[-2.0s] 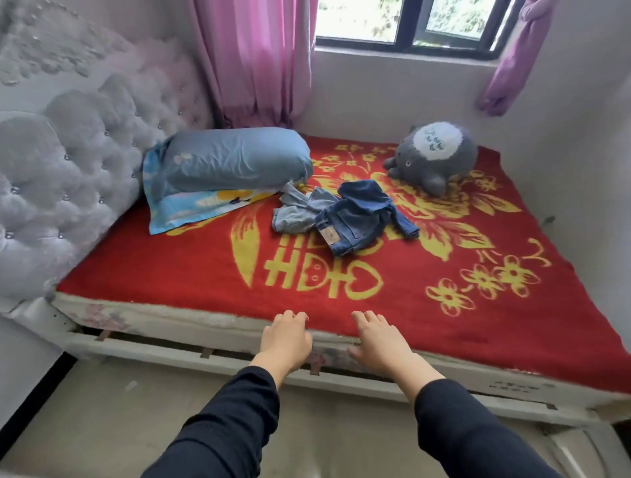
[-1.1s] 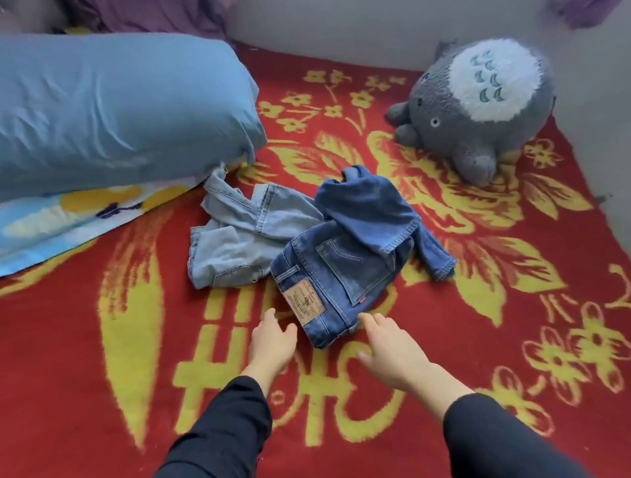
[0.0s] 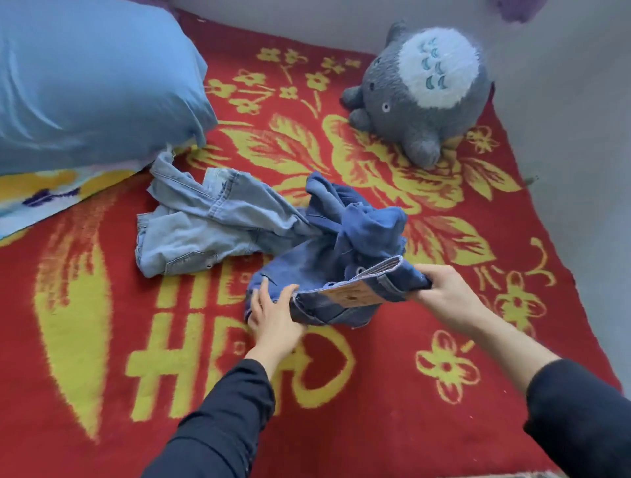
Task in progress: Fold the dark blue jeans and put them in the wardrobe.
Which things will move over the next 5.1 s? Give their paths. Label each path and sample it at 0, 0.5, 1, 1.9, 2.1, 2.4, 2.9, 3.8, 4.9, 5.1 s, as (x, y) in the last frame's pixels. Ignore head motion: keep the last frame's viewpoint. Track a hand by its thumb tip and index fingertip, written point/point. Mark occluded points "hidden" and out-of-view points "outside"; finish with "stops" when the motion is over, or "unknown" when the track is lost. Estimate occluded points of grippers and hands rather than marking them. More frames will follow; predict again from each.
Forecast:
dark blue jeans: (333, 256) (456, 362) (513, 353) (464, 321) (462, 332) (442, 326) (449, 343) (450, 374) (377, 262) (356, 249)
left hand: (303, 323)/(300, 286) (379, 440)/(373, 432) (479, 318)/(467, 313) (433, 429)/(427, 415) (437, 465)/(418, 439) (423, 477)/(407, 436) outside outside (334, 206)/(337, 221) (320, 213)/(322, 227)
right hand: (407, 295)/(404, 294) (576, 403)/(575, 404) outside (576, 376)/(540, 345) (575, 405)/(546, 370) (507, 432)/(498, 399) (551, 465)/(537, 450) (500, 458)/(505, 449) (409, 158)/(405, 161) (392, 138)/(388, 140)

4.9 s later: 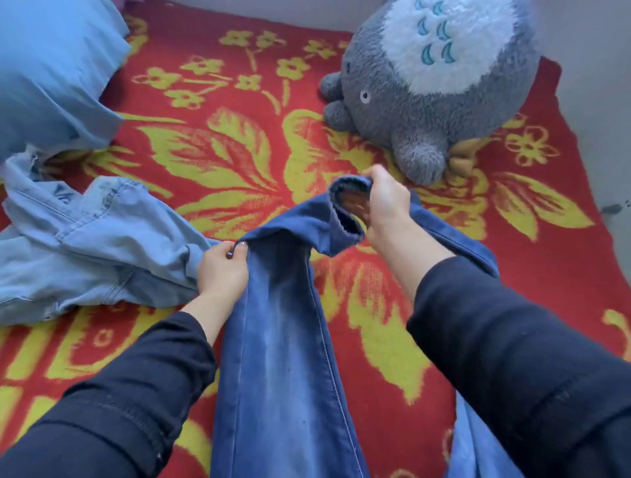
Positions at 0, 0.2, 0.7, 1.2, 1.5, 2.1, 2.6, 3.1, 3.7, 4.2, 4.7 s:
dark blue jeans: (281, 345) (277, 307) (280, 321) (279, 281) (501, 340) (497, 331) (489, 310) (448, 341) (516, 379) (516, 356) (433, 405)
left hand: (239, 241)/(241, 264) (227, 249)/(233, 268) (245, 266)/(233, 233) (383, 291)/(382, 269) (404, 235)/(401, 253) (471, 192)/(471, 202) (442, 179)/(445, 172) (419, 265)/(391, 257) (522, 243)/(524, 242) (477, 192)/(462, 170) (415, 317)/(415, 307)
right hand: (356, 170)/(350, 176) (332, 137)/(333, 141) (350, 265)/(353, 253) (461, 266)/(463, 260) (478, 260)/(476, 267) (490, 248)/(472, 251) (513, 243)/(514, 254) (449, 325)/(463, 329) (490, 303)/(491, 281) (539, 258)/(514, 260) (500, 351)/(498, 347)

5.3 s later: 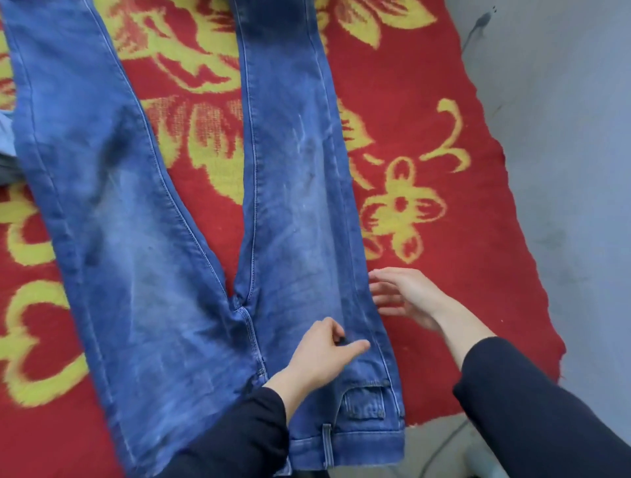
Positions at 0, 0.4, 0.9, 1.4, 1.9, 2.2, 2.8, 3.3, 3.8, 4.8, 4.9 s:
dark blue jeans: (261, 306) (248, 315) (151, 291) (132, 265) (169, 227) (154, 197) (136, 159) (126, 166) (138, 219) (166, 350) (180, 398)
left hand: (367, 341)/(341, 341) (354, 367)/(339, 371) (94, 476)/(109, 447) (112, 430)/(104, 437) (106, 251)/(84, 213) (101, 206)/(96, 197) (59, 194)/(69, 206) (45, 205)/(44, 213) (91, 239)/(95, 224) outside outside
right hand: (371, 274)/(364, 280) (311, 275)/(328, 276) (70, 299)/(81, 300) (125, 297)/(133, 272) (152, 146)/(171, 144) (153, 81)/(168, 83) (27, 72)/(56, 61) (19, 81)/(44, 84) (141, 229)/(131, 196) outside outside

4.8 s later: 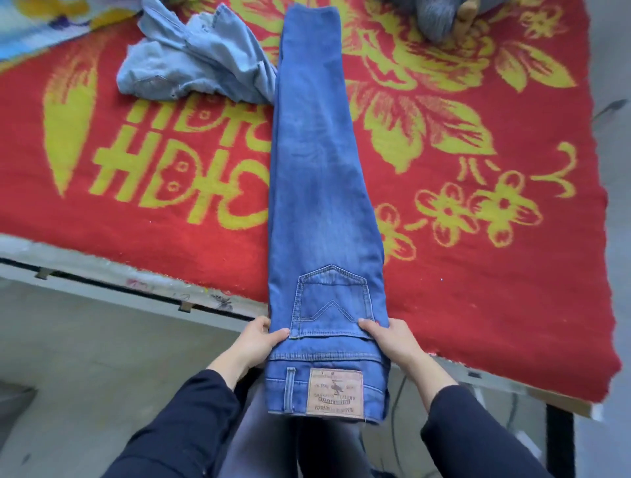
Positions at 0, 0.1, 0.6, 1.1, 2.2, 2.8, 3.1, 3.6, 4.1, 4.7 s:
dark blue jeans: (320, 222) (326, 248) (330, 203) (321, 136) (317, 132) (383, 228) (393, 259) (382, 224) (374, 233) (367, 248)
left hand: (289, 331)/(280, 332) (297, 371)/(287, 374) (286, 246)/(288, 258) (262, 75)/(277, 93) (281, 232)/(295, 202) (360, 315)/(362, 316) (364, 321)/(361, 325) (357, 179)/(351, 180) (349, 184)/(348, 170) (344, 217)/(336, 210)
right hand: (358, 324)/(361, 334) (370, 358)/(376, 364) (401, 236)/(404, 256) (368, 82)/(353, 99) (369, 216)/(357, 199) (456, 306)/(455, 309) (458, 322)/(453, 318) (425, 195)/(430, 193) (387, 201)/(393, 169) (379, 214)/(380, 192)

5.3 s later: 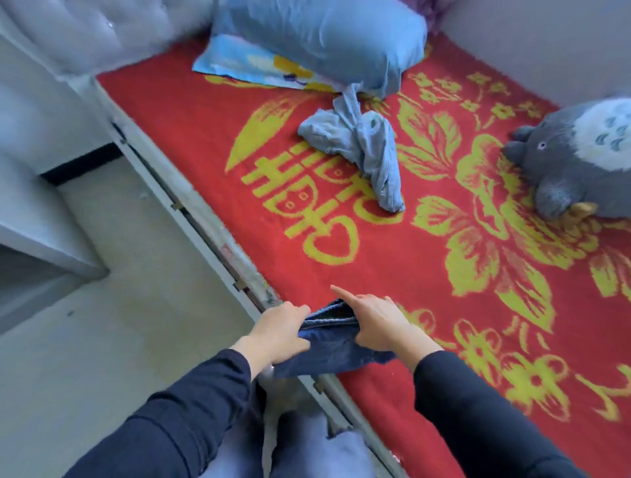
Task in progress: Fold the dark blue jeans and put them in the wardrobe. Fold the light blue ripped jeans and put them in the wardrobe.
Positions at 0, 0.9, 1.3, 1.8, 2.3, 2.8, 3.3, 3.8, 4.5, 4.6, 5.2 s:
dark blue jeans: (330, 345) outside outside outside outside outside outside outside outside outside hidden
left hand: (305, 336)/(301, 324) outside outside outside outside outside outside outside outside outside (75, 247)/(101, 236)
right hand: (359, 327)/(334, 282) outside outside outside outside outside outside outside outside outside (104, 285)/(151, 257)

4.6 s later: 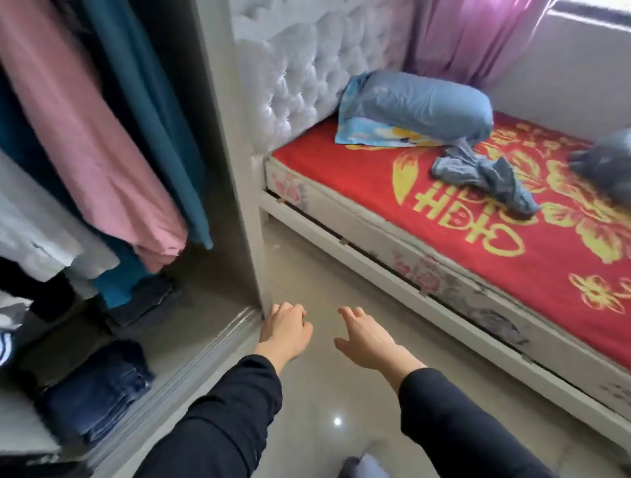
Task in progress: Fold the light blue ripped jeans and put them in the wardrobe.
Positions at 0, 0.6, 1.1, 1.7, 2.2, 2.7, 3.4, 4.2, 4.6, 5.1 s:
light blue ripped jeans: (483, 177) (483, 177) (483, 177) (483, 177) (472, 183) (486, 196) (513, 215) (509, 219) (578, 169) (576, 198)
left hand: (305, 318)/(304, 310) (492, 227)/(483, 224) (478, 170)/(472, 172) (447, 168)/(441, 166) (444, 189)/(443, 185) (468, 209)/(474, 214) (480, 177)/(464, 170) (455, 204)/(457, 201) (554, 120)/(568, 120) (547, 171)/(546, 172)
right hand: (334, 336)/(340, 307) (523, 244)/(529, 228) (511, 180)/(516, 176) (490, 180)/(492, 174) (516, 182)/(514, 188) (513, 188)/(514, 188) (570, 203)/(565, 213) (533, 240)/(530, 240) outside outside

